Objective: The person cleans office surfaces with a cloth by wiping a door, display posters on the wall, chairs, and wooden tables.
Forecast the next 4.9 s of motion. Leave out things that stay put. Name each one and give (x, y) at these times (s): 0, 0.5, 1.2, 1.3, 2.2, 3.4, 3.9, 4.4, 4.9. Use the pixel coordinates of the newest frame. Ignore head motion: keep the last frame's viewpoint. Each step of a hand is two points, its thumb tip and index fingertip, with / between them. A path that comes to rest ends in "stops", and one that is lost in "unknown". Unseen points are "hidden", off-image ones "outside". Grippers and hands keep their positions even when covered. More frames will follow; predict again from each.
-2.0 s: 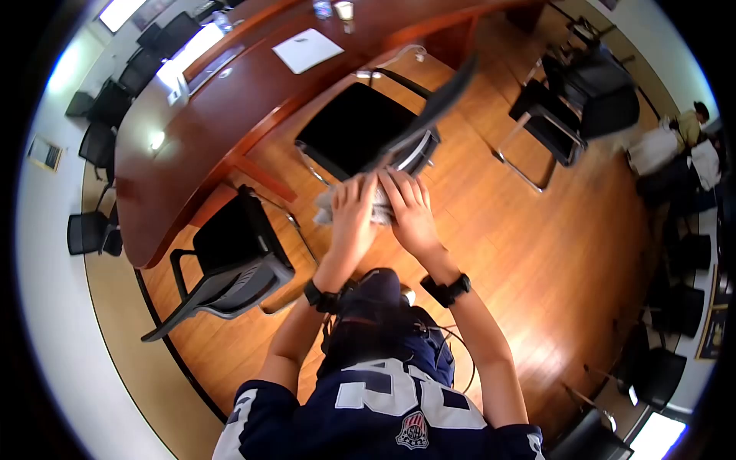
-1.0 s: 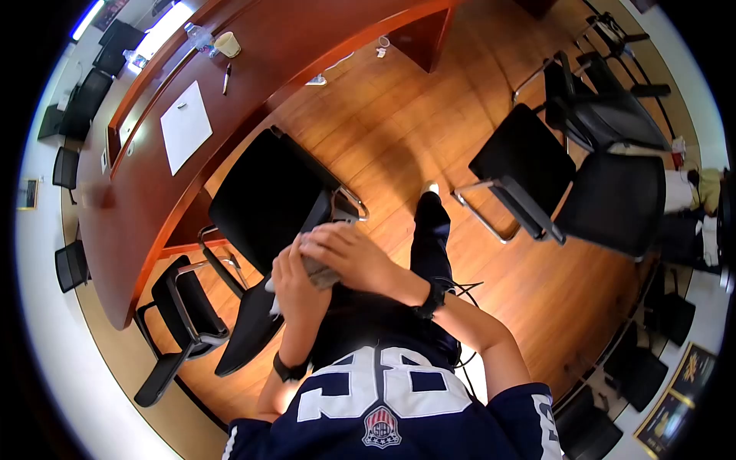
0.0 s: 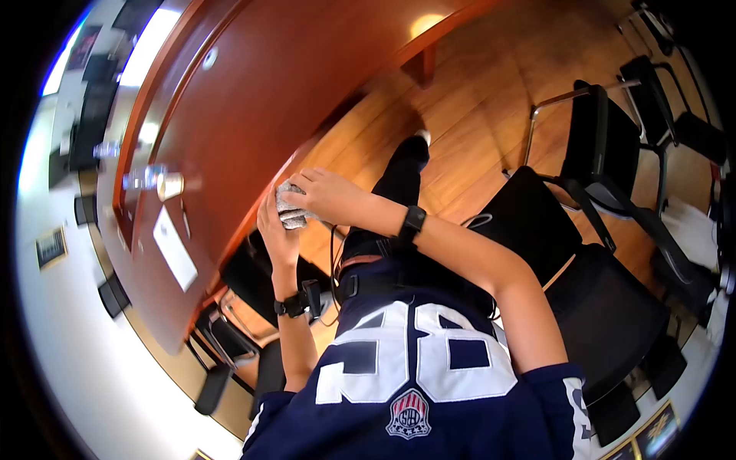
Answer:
gray cleaning cloth: (292, 205) outside outside outside hidden hidden hidden hidden hidden
left hand: (296, 217)/(276, 191) (416, 16)/outside outside outside unknown
right hand: (308, 209)/(290, 199) outside outside outside unknown

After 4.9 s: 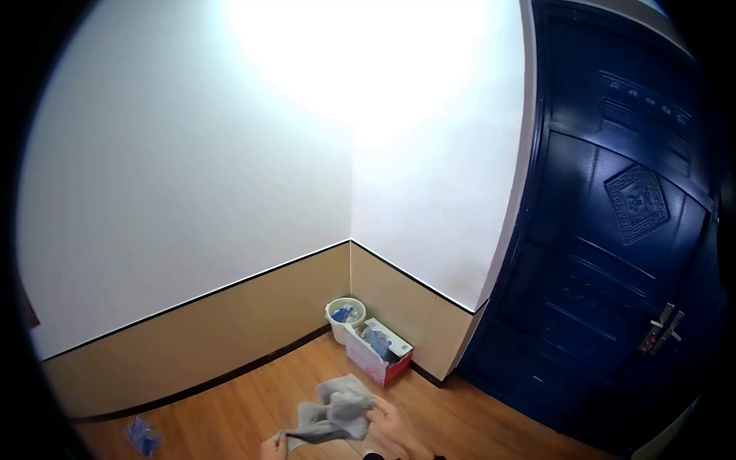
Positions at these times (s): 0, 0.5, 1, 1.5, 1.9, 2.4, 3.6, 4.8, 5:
gray cleaning cloth: (333, 414) (419, 310) (333, 282) (245, 295) (275, 282) (320, 260) (251, 292) (448, 339) (477, 343)
left hand: (283, 434)/(289, 437) (390, 299)/(394, 303) (309, 293)/(310, 297) (220, 304)/(224, 305) (255, 288)/(259, 288) (311, 264)/(312, 267) (244, 296)/(249, 298) (427, 324)/(426, 325) (459, 331)/(457, 334)
right hand: (364, 412)/(360, 399) (444, 308)/(449, 302) (345, 273)/(349, 271) (255, 281)/(258, 282) (282, 272)/(283, 272) (325, 249)/(328, 249) (250, 282)/(251, 282) (469, 342)/(469, 344) (500, 340)/(500, 341)

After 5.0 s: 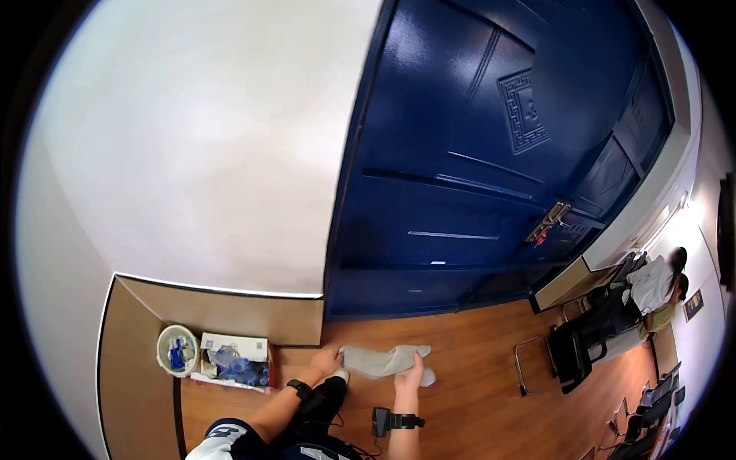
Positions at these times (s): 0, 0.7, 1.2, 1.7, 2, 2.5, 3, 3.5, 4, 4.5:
gray cleaning cloth: (384, 361) (411, 187) (477, 193) (520, 212) (518, 210) (466, 191) (385, 182) (424, 184) (489, 197) (526, 204)
left hand: (343, 354)/(340, 353) (408, 207)/(399, 181) (475, 208)/(479, 186) (539, 206)/(544, 194) (536, 207)/(539, 193) (476, 189)/(473, 177) (382, 184)/(376, 169) (425, 186)/(418, 172) (497, 205)/(496, 190) (535, 210)/(532, 195)
right hand: (417, 350)/(413, 344) (411, 194)/(416, 178) (478, 200)/(481, 194) (538, 220)/(538, 219) (535, 217)/(536, 218) (477, 196)/(485, 188) (374, 201)/(378, 182) (418, 200)/(422, 183) (487, 212)/(494, 199) (522, 217)/(527, 207)

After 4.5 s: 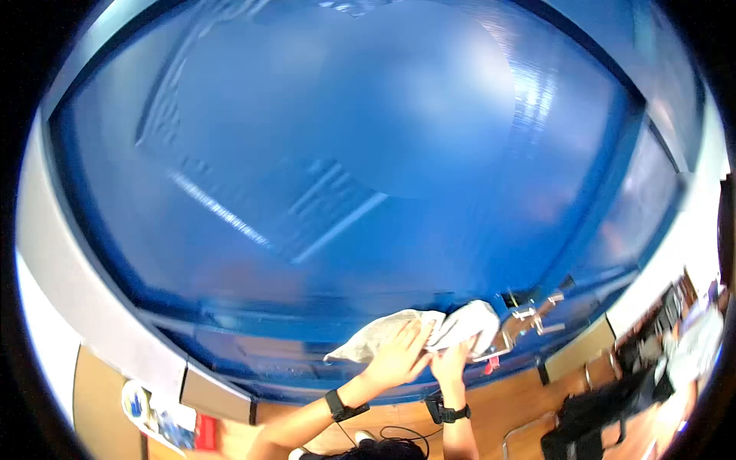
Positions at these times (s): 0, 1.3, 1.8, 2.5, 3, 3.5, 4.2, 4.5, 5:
gray cleaning cloth: (425, 331) outside hidden hidden hidden hidden hidden hidden hidden
left hand: (430, 356)/(427, 323) outside/(151, 449) unknown
right hand: (426, 348)/(443, 327) (173, 443)/(176, 445) unknown

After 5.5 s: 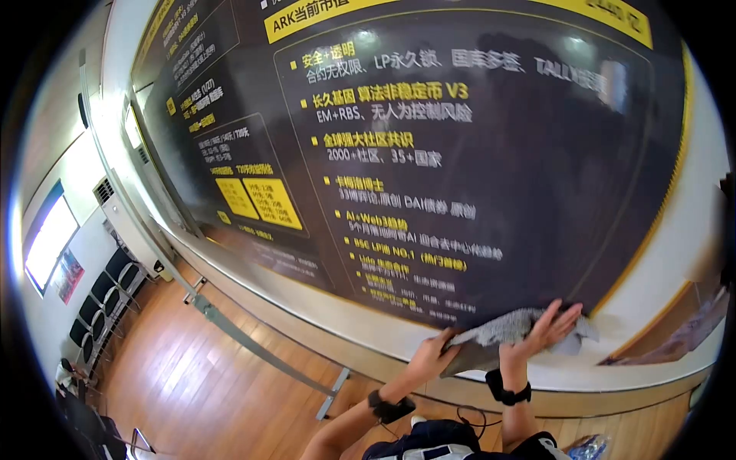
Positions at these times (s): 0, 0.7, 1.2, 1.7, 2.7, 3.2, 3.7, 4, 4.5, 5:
gray cleaning cloth: (514, 336) (336, 281) (293, 249) (429, 257) (554, 130) (223, 67) (186, 126) (190, 90) hidden hidden
left hand: (456, 346)/(459, 328) (295, 283)/(297, 275) (294, 290)/(293, 279) (409, 295)/(405, 242) (551, 201)/(563, 106) (262, 112)/(216, 82) (202, 154)/(190, 147) (203, 121)/(189, 112) unknown
right hand: (502, 329)/(562, 301) (319, 283)/(322, 278) (272, 267)/(261, 253) (413, 271)/(438, 251) (571, 193)/(626, 143) (222, 99)/(213, 41) (193, 162)/(177, 129) (186, 136)/(178, 95) unknown

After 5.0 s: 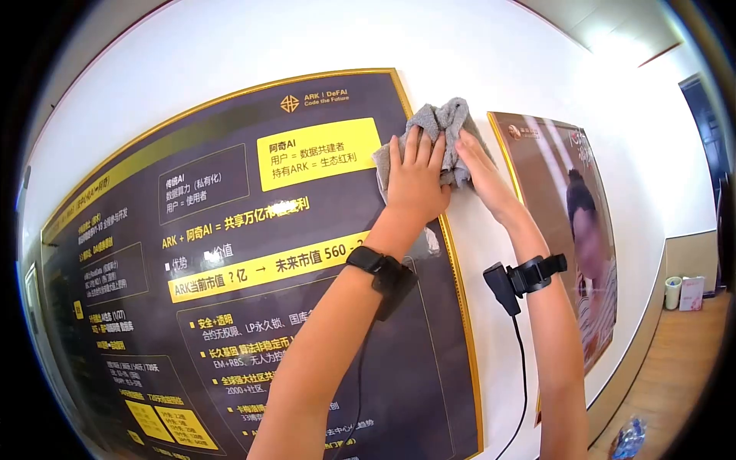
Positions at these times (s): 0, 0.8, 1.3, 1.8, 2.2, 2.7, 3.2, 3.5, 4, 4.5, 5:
gray cleaning cloth: (435, 147) (212, 123) (83, 219) (111, 438) (119, 441) (113, 406) (277, 392) (430, 424) outside outside outside
left hand: (446, 186)/(439, 135) (212, 152)/(191, 119) (92, 262)/(79, 243) (146, 456)/(130, 450) (145, 450)/(130, 447) (131, 428)/(117, 427) (302, 422)/(279, 399) (437, 448)/(432, 437) outside outside outside
right hand: (459, 142)/(458, 130) (184, 122)/(216, 92) (68, 248)/(74, 219) (124, 455)/(112, 442) (125, 453)/(120, 445) (119, 412)/(108, 400) (271, 405)/(271, 375) (431, 440)/(448, 407) outside outside outside

